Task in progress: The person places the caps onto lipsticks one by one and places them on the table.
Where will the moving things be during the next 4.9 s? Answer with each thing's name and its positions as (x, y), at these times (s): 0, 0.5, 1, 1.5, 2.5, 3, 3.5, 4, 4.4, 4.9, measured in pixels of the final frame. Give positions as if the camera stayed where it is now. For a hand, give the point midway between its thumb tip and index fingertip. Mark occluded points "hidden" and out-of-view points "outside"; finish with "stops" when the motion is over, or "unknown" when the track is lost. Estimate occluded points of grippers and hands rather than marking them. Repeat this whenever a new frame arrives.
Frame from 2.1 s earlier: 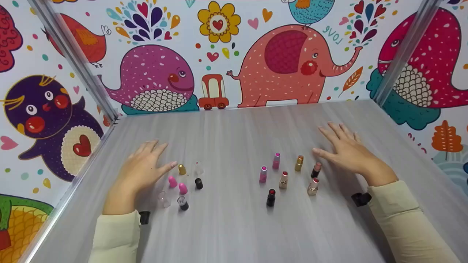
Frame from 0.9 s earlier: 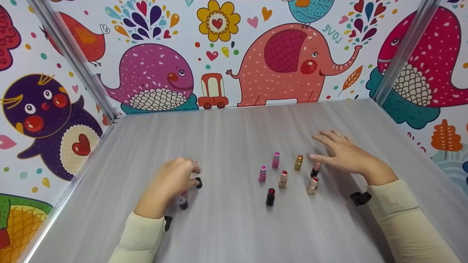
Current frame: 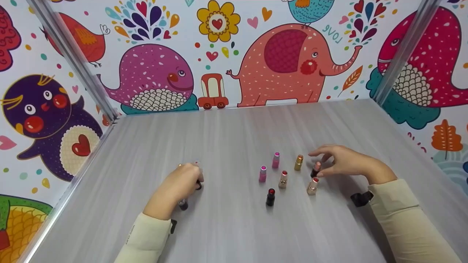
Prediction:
black lipstick cap: (198, 185) (198, 186) (199, 186) (198, 186) (202, 182) (198, 172) (201, 157) (200, 148) (197, 144) (197, 143)
left hand: (199, 187) (196, 188) (195, 187) (198, 187) (200, 185) (201, 176) (204, 161) (201, 152) (198, 148) (198, 148)
right hand: (312, 170) (311, 175) stops

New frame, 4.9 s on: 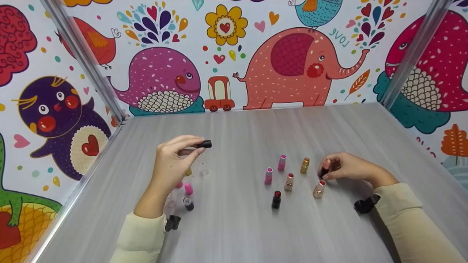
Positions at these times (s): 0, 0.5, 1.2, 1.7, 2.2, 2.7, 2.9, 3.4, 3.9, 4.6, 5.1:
black lipstick cap: (204, 144) (205, 146) (206, 146) (206, 146) (209, 147) (215, 151) (220, 153) (226, 155) (227, 154) (231, 157) (238, 159)
black and rose-gold lipstick: (324, 169) (328, 163) (329, 153) (327, 148) (320, 147) (309, 149) (304, 151) (295, 154) (288, 155) (269, 157) (265, 158)
left hand: (205, 149) (206, 149) (207, 150) (207, 150) (210, 152) (217, 154) (221, 156) (227, 159) (228, 159) (232, 161) (237, 164)
right hand: (321, 179) (326, 174) (329, 164) (326, 156) (319, 155) (310, 157) (305, 159) (296, 162) (289, 163) (270, 165) (267, 165)

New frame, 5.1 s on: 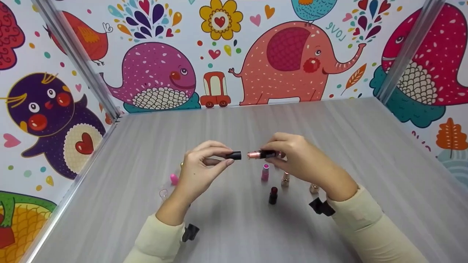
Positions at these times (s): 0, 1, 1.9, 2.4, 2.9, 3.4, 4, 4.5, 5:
black lipstick cap: (234, 156) (241, 160) (244, 162) stops
black and rose-gold lipstick: (262, 154) (262, 158) (262, 161) stops
left hand: (234, 161) (240, 165) (243, 168) stops
right hand: (264, 162) (262, 165) (262, 168) stops

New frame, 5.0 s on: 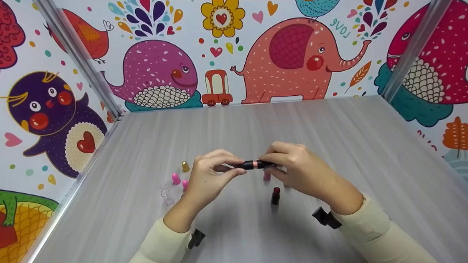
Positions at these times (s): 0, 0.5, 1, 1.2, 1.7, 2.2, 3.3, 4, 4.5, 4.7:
black lipstick cap: (247, 165) (247, 166) (244, 164) (244, 163) (236, 157) (228, 151) (212, 143) (213, 138) (218, 131) (218, 129)
black and rose-gold lipstick: (263, 164) (263, 165) (261, 164) (260, 162) (255, 155) (245, 149) (226, 144) (225, 142) (228, 136) (227, 135)
left hand: (247, 171) (246, 172) (244, 169) (243, 168) (235, 162) (227, 155) (213, 146) (214, 141) (220, 134) (220, 132)
right hand: (261, 170) (260, 172) (260, 171) (262, 169) (269, 162) (273, 160) (289, 157) (300, 145) (302, 149) (302, 154)

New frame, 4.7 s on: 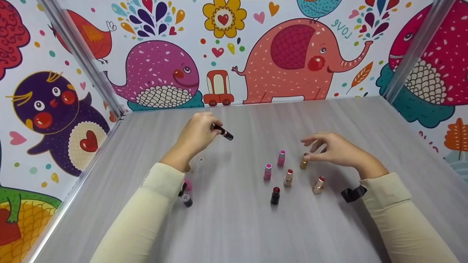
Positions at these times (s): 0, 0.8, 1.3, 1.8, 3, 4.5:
black lipstick cap: (219, 129) (210, 128) (200, 132) (192, 136) (185, 137) (184, 135)
black and rose-gold lipstick: (228, 135) (215, 135) (202, 138) (194, 143) (187, 145) (187, 144)
left hand: (220, 132) (212, 130) (199, 131) (192, 134) (184, 137) (176, 136)
right hand: (302, 154) (301, 168) (301, 171) stops

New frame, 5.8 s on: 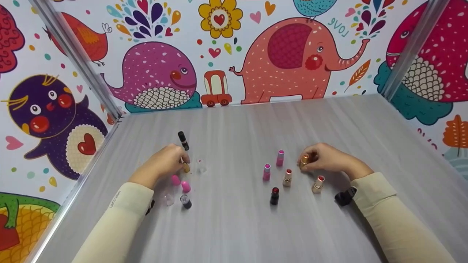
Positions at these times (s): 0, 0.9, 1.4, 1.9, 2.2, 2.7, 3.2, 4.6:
gold lipstick cap: (186, 168) (186, 168) (186, 167) (185, 166) (182, 160) (181, 156) (186, 150) (210, 148)
gold lipstick: (303, 161) (303, 160) (306, 155) (307, 153) (307, 152) (307, 151) (308, 149) (303, 143)
left hand: (188, 169) (189, 172) (188, 172) (187, 170) (185, 164) (182, 159) (184, 153) (207, 152)
right hand: (301, 171) (300, 172) (302, 167) (304, 165) (304, 164) (304, 161) (305, 159) (303, 155)

